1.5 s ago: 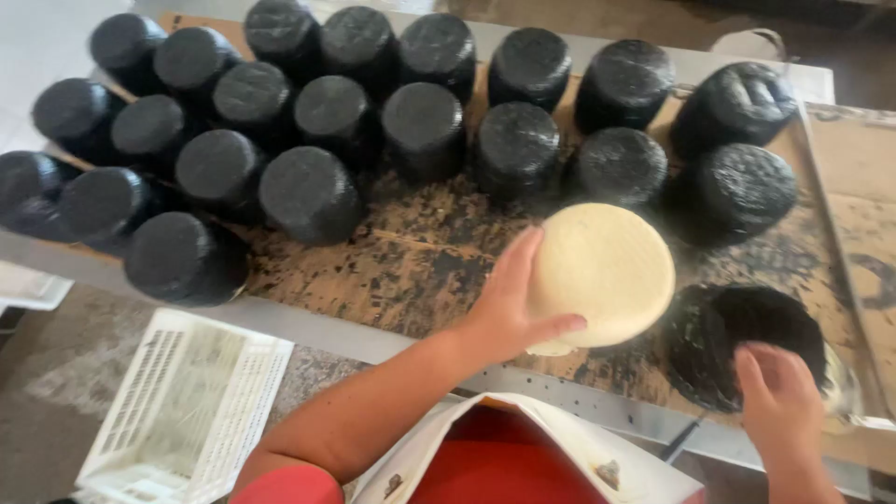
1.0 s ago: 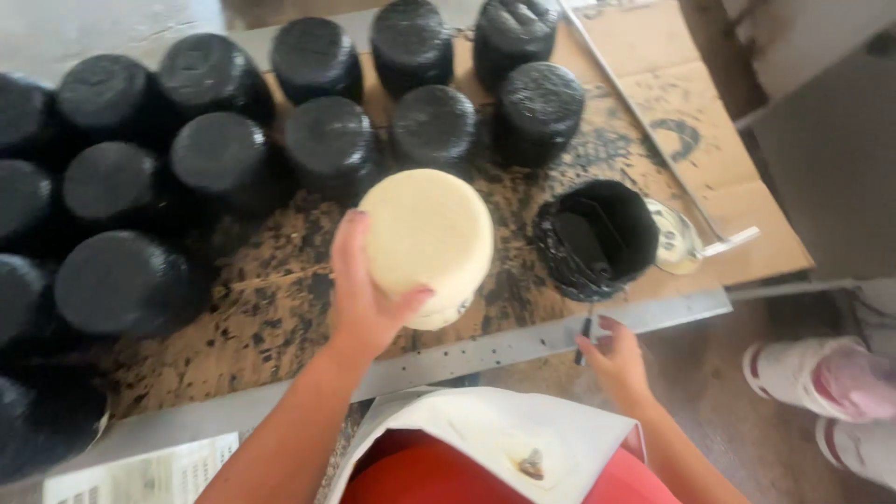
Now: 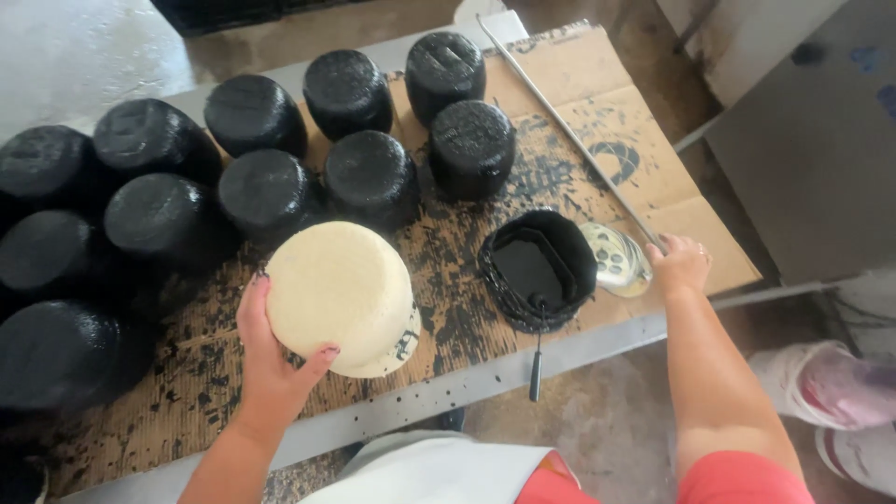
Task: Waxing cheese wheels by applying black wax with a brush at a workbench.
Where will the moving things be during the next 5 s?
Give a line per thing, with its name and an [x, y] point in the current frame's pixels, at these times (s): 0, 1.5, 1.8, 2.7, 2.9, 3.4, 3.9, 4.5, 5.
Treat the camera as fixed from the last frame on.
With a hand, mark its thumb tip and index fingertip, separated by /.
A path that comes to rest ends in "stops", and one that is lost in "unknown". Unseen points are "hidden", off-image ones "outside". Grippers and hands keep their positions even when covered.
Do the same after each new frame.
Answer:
small black paint roller: [539, 340] [539, 340] [539, 340] [540, 340] [541, 341] [572, 321] [559, 278] [563, 273] [586, 277]
long metal rod with T-handle: [574, 139] [624, 153] [628, 153] [632, 168] stops
left hand: [332, 347]/[269, 282] [331, 347]/[266, 281] [331, 344]/[268, 280] [318, 360]/[256, 300] [324, 373]/[260, 319] [317, 406]/[270, 366] [295, 422]/[253, 388] [294, 431]/[258, 395] [307, 424]/[272, 385]
right hand: [649, 244]/[662, 237] [678, 266]/[683, 267] [668, 268]/[684, 265] [522, 383]/[538, 367] [538, 373]/[540, 361] [582, 351]/[582, 337] [566, 287]/[565, 275] [587, 288]/[583, 280] [611, 295]/[599, 288]

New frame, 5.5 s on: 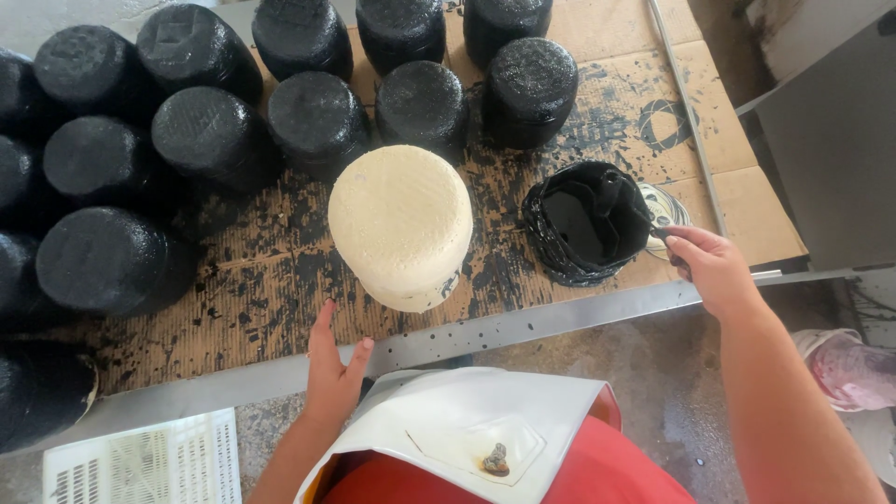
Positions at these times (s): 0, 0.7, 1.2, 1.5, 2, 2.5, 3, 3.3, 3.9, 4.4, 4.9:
small black paint roller: [643, 221] [622, 234] [607, 244] [610, 234] [396, 242] [356, 223] [292, 237] [229, 229] [314, 162] [345, 128] [468, 132]
left hand: [367, 339]/[327, 303] [367, 340]/[328, 303] [370, 342]/[334, 305] [371, 344]/[333, 308] [338, 352]/[305, 314] [302, 352]/[276, 314] [289, 336]/[271, 298] [290, 336]/[279, 298] [285, 333]/[276, 293] [290, 319]/[275, 283] [315, 294]/[295, 235]
right hand: [671, 241]/[659, 233] [646, 251]/[642, 249] [636, 259]/[637, 250] [647, 253]/[646, 239] [507, 235]/[487, 217] [488, 213]/[463, 201] [454, 241]/[442, 219] [382, 224]/[379, 205] [416, 159]/[415, 153] [435, 124]/[432, 130] [514, 176]/[506, 182]

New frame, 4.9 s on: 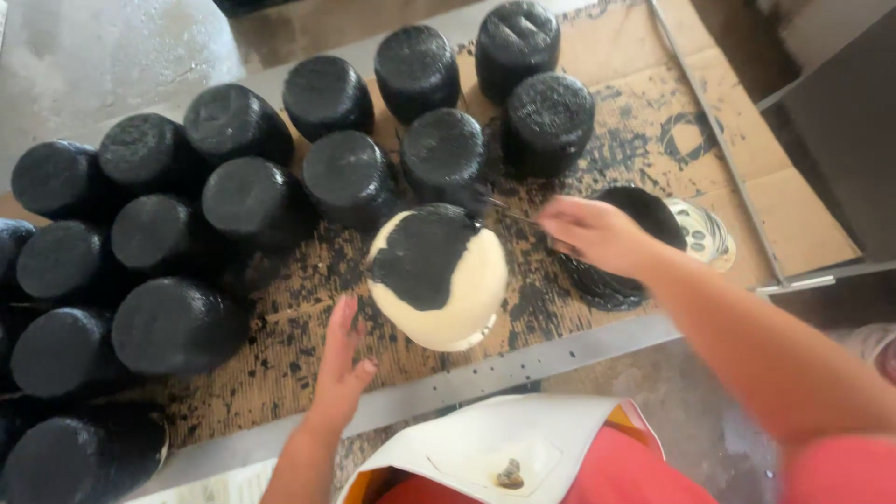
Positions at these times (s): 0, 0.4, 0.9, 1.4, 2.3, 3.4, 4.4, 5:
pale cheese wheel being waxed: [437, 274] [433, 278] [441, 279] [446, 287] [446, 291] [433, 292] stops
small black paint roller: [504, 207] [523, 252] [520, 253] [505, 256] [528, 274] [508, 258] [521, 268] [474, 257]
left hand: [368, 360]/[342, 300] [349, 297]/[372, 260] [363, 303]/[387, 265] [382, 344]/[388, 296] [447, 341]/[391, 306] [448, 346]/[382, 312] stops
right hand: [545, 226]/[538, 231] [566, 285]/[559, 287] [546, 270]/[543, 277] [529, 268]/[522, 271] [558, 291]/[553, 292] [559, 269]/[548, 266] [585, 282]/[565, 273] [517, 260]/[527, 260]

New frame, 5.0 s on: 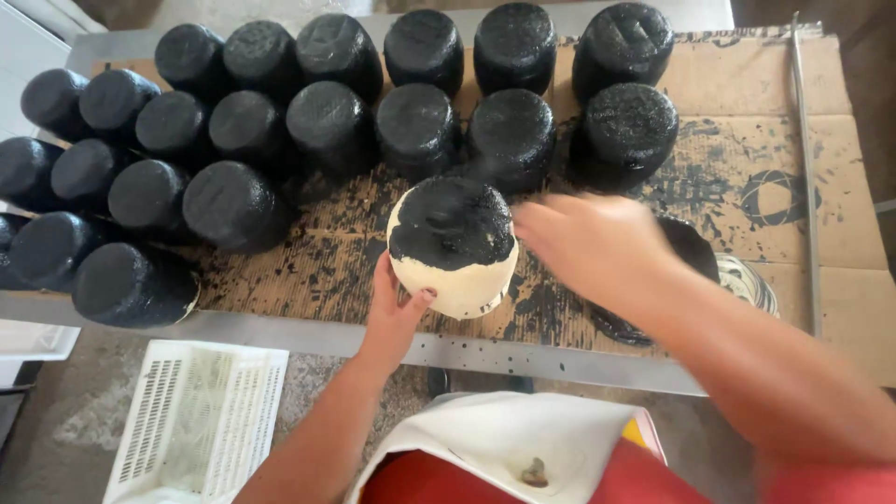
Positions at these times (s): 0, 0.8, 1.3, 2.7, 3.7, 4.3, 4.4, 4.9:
small black paint roller: [483, 210] [524, 219] [540, 244] [544, 277] [536, 262] [531, 257] stops
left hand: [437, 291]/[395, 250] [435, 295]/[391, 248] [438, 299]/[399, 230] [443, 314]/[383, 246] [463, 304]/[395, 254] [461, 303]/[401, 259] [469, 300]/[403, 255] [453, 315]/[400, 287]
right hand: [521, 225]/[532, 231] [555, 254]/[556, 249] [559, 277]/[558, 275] [564, 307]/[558, 304] [557, 296]/[552, 295] [548, 274]/[542, 274] [550, 281]/[543, 286] [547, 287]/[541, 289]

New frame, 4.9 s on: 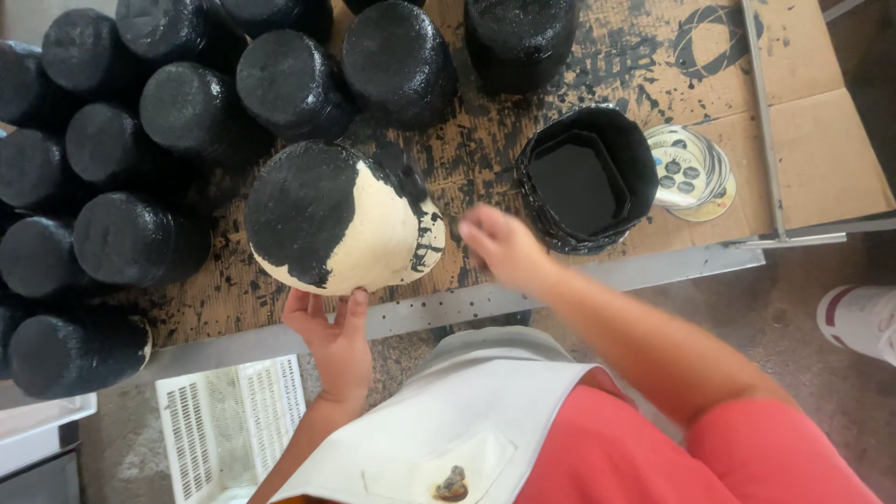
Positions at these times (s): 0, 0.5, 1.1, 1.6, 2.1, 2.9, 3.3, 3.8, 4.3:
small black paint roller: [435, 207] [434, 204] [442, 231] [430, 213] [428, 180] [390, 220] [386, 265] [405, 256] [430, 249]
left hand: [366, 294]/[300, 282] [368, 295]/[303, 284] [364, 307]/[312, 286] [363, 315]/[311, 287] [326, 301]/[268, 279] [327, 288]/[267, 262] stops
right hand: [463, 230]/[460, 232] [456, 232]/[455, 232] [473, 270]/[470, 275] [458, 250]/[451, 245] [460, 208]/[455, 205] [449, 249]/[437, 235] [436, 298]/[439, 287] [450, 287]/[447, 274] [469, 279]/[461, 267]

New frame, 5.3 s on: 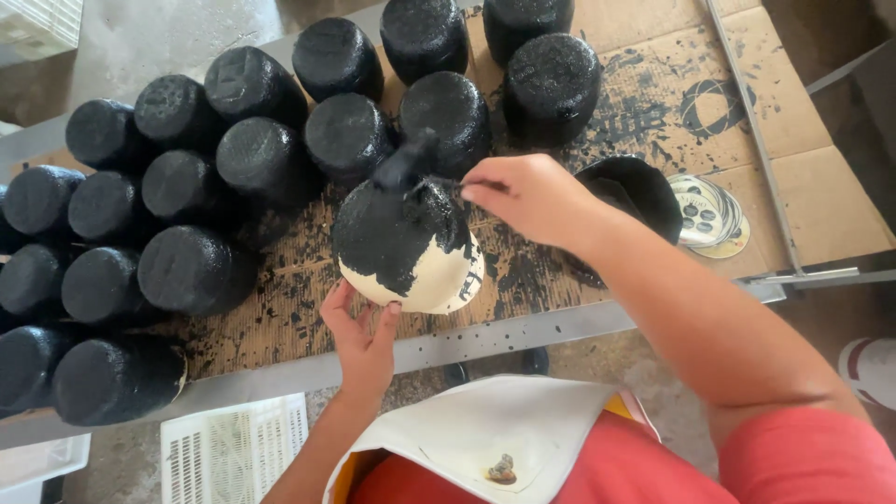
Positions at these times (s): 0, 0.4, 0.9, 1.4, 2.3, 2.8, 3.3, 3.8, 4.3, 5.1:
small black paint roller: [435, 178] [494, 257] [499, 241] [491, 229] [495, 245] [495, 257] [491, 248] [486, 248] [474, 246] [451, 246]
left hand: [398, 306]/[347, 283] [400, 306]/[347, 282] [373, 297]/[342, 269] [402, 312]/[357, 295] [408, 317]/[367, 305] [414, 333]/[369, 308] [410, 341]/[368, 307] [408, 347]/[365, 311] [402, 354]/[363, 309] [384, 362]/[365, 310]
right hand: [475, 195]/[469, 190] [545, 282]/[536, 272] [520, 251]/[515, 254] [514, 240]/[510, 247] [514, 251]/[516, 263] [516, 274]/[519, 291] [514, 268]/[508, 280] [510, 269]/[511, 280] [499, 274]/[501, 280] [474, 286]/[480, 276]

